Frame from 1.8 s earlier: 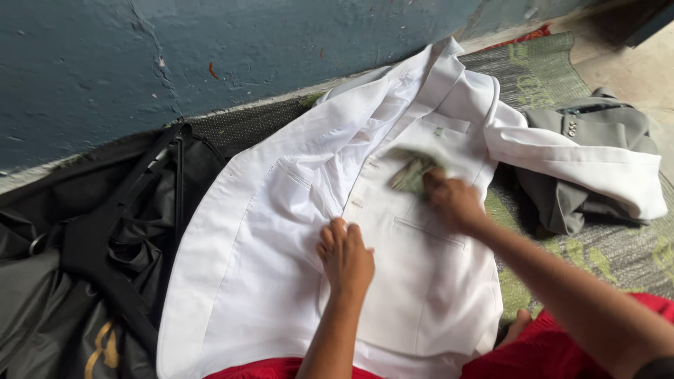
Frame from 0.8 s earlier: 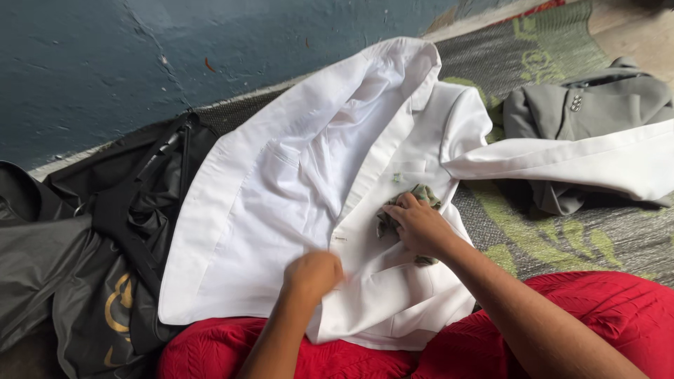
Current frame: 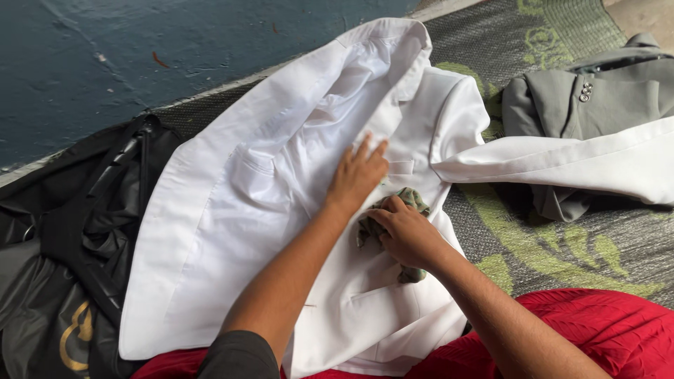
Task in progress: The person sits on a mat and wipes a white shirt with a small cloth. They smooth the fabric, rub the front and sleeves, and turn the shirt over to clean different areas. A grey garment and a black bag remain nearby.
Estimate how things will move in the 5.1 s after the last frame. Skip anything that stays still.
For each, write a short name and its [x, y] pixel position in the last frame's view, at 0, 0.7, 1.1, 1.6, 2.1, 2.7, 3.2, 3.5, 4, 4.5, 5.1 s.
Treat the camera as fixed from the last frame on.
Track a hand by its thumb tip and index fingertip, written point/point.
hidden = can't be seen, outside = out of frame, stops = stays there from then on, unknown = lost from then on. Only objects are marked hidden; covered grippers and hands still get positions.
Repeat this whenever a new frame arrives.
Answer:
small green patterned cloth: [398, 221] [395, 221] [391, 221] [369, 218] [343, 192] [356, 154] [334, 185] [365, 124] [352, 141] [332, 190] [343, 166]
left hand: [373, 168]/[375, 166] [338, 159]/[344, 139] [323, 264]/[323, 230] [323, 253]/[318, 230] [327, 244]/[318, 207] [330, 250]/[311, 205] [328, 248]/[328, 212] [328, 248]/[323, 210] [330, 248]/[322, 212] [332, 248]/[323, 205] [335, 244]/[326, 210]
right hand: [387, 239]/[366, 214] [386, 237]/[365, 213] [387, 235]/[364, 213] [371, 240]/[355, 213] [356, 199]/[347, 184] [365, 156]/[357, 141] [345, 201]/[338, 175] [358, 137]/[359, 109] [354, 164]/[358, 135] [342, 220]/[338, 188] [343, 191]/[344, 162]

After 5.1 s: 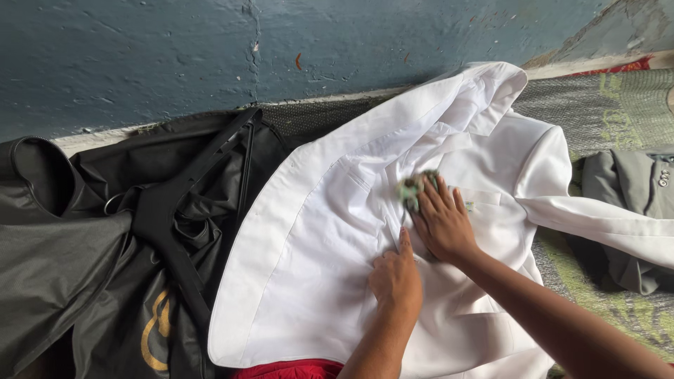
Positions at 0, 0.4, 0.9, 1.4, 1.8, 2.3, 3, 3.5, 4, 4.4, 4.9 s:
small green patterned cloth: [421, 191] [439, 160] [488, 177] [465, 190] [443, 229] [438, 240] [463, 183] [464, 158] [484, 162] [454, 224] [428, 235]
left hand: [409, 266]/[402, 229] [407, 260]/[409, 235] [408, 271]/[402, 232] [426, 291]/[403, 232] [422, 289]/[404, 229] [413, 280]/[404, 233] [423, 288]/[406, 228] [422, 289]/[407, 230] [410, 277]/[408, 231] [411, 281]/[408, 232] [412, 284]/[405, 235]
right hand: [418, 215]/[422, 187] [431, 169]/[440, 144] [474, 193]/[490, 177] [466, 220]/[465, 188] [435, 278]/[440, 240] [433, 280]/[437, 248] [446, 172]/[451, 149] [448, 144]/[466, 123] [466, 148]/[474, 128] [445, 237]/[448, 208] [441, 240]/[440, 219]

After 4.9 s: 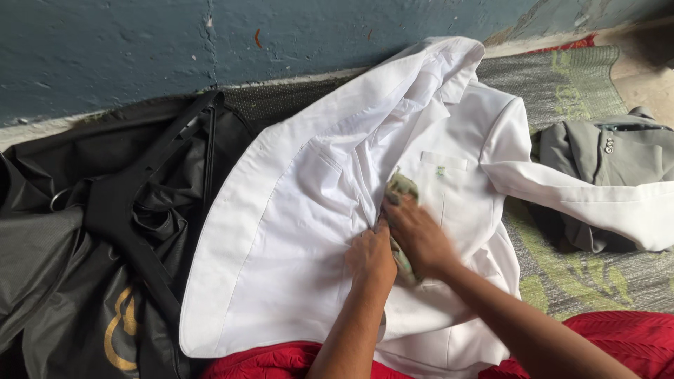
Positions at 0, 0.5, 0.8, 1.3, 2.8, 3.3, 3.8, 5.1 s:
white blazer-style shirt: [365, 211] [365, 211] [365, 211] [371, 205] [350, 201] [377, 195] [364, 196] [391, 194]
small green patterned cloth: [402, 213] [409, 246] [498, 264] [504, 210] [515, 223] [527, 227] [487, 231] [544, 198]
left hand: [389, 261]/[380, 214] [391, 263]/[377, 209] [394, 252]/[378, 204] [368, 232]/[371, 196] [332, 197]/[310, 166] [337, 247]/[342, 224] [421, 163]/[415, 129] [258, 180]/[258, 170]
right hand: [415, 217]/[414, 197] [425, 274]/[423, 260] [498, 257]/[487, 238] [489, 236]/[491, 219] [536, 206]/[542, 178] [553, 194]/[550, 180] [515, 205]/[522, 173] [571, 182]/[587, 130]

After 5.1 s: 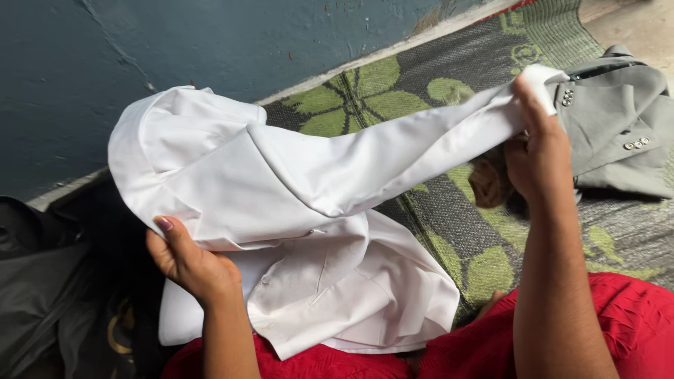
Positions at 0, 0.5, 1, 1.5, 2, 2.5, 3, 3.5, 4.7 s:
white blazer-style shirt: [295, 211] [304, 223] [305, 223] [302, 222] [301, 224] [303, 226] [282, 221] [305, 243] [303, 237]
small green patterned cloth: [493, 177] [492, 200] [478, 214] [513, 202] [468, 213] [463, 215] [484, 170] [489, 199] [413, 170]
left hand: [172, 223]/[182, 214] [222, 217]/[228, 217] [213, 216]/[218, 208] [209, 211]/[215, 204] [206, 211]/[214, 203] [206, 213]/[215, 205] [171, 217]/[175, 207] [257, 283]/[235, 270] [290, 225]/[270, 219]
right hand: [519, 154]/[515, 97] [485, 159]/[484, 143] [481, 192]/[470, 170] [532, 184]/[525, 173] [476, 196]/[454, 165] [467, 165]/[472, 166] [527, 120]/[533, 121] [523, 162]/[528, 165] [411, 194]/[402, 166]

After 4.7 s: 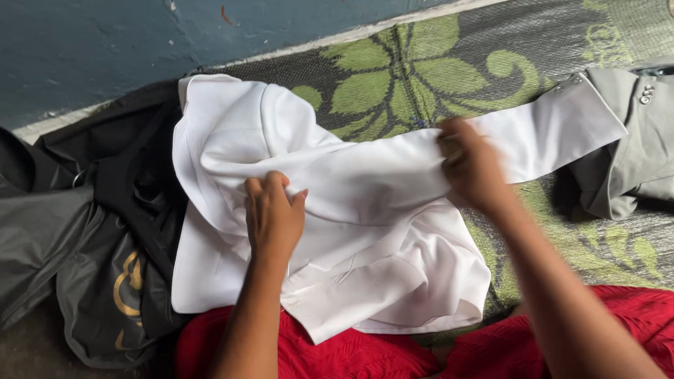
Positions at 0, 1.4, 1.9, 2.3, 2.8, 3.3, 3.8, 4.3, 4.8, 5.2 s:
small green patterned cloth: [453, 151] [335, 172] [534, 132] [425, 154] [586, 85] [464, 177] [443, 164] [410, 151] [456, 146] [494, 162]
left hand: [307, 196]/[284, 186] [306, 200]/[295, 178] [299, 204]/[294, 180] [292, 207]/[292, 180] [292, 202]/[293, 178] [294, 200]/[292, 178] [349, 194]/[333, 162] [403, 201]/[395, 196] [408, 205]/[402, 195] [408, 210]/[402, 195]
right hand: [446, 176]/[442, 144] [358, 208]/[348, 191] [544, 153]/[538, 128] [437, 199]/[426, 176] [576, 119]/[574, 95] [491, 215]/[469, 184] [460, 200]/[436, 175] [424, 185]/[419, 159] [464, 173]/[456, 158] [496, 187]/[502, 175]

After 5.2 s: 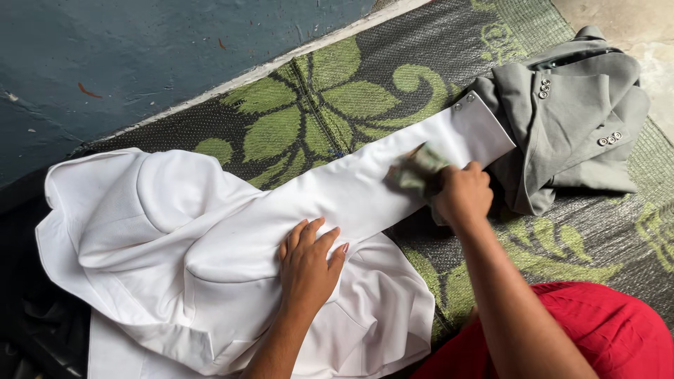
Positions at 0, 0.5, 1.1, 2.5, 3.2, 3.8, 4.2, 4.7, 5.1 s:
small green patterned cloth: [423, 174] [418, 179] [428, 170] [321, 232] [337, 214] [345, 195] [361, 177] [420, 152] [358, 179]
left hand: [343, 249]/[335, 231] [343, 250]/[336, 231] [344, 252]/[338, 232] [296, 236]/[304, 212] [336, 235]/[316, 196] [332, 245]/[309, 212] [329, 243]/[305, 213] [331, 244]/[305, 211] [319, 242]/[300, 204]
right hand: [430, 199]/[433, 186] [427, 203]/[429, 190] [429, 200]/[429, 185] [353, 229]/[330, 179] [346, 220]/[333, 197] [345, 217]/[344, 187] [365, 198]/[355, 182] [404, 173]/[403, 152] [359, 202]/[356, 189]

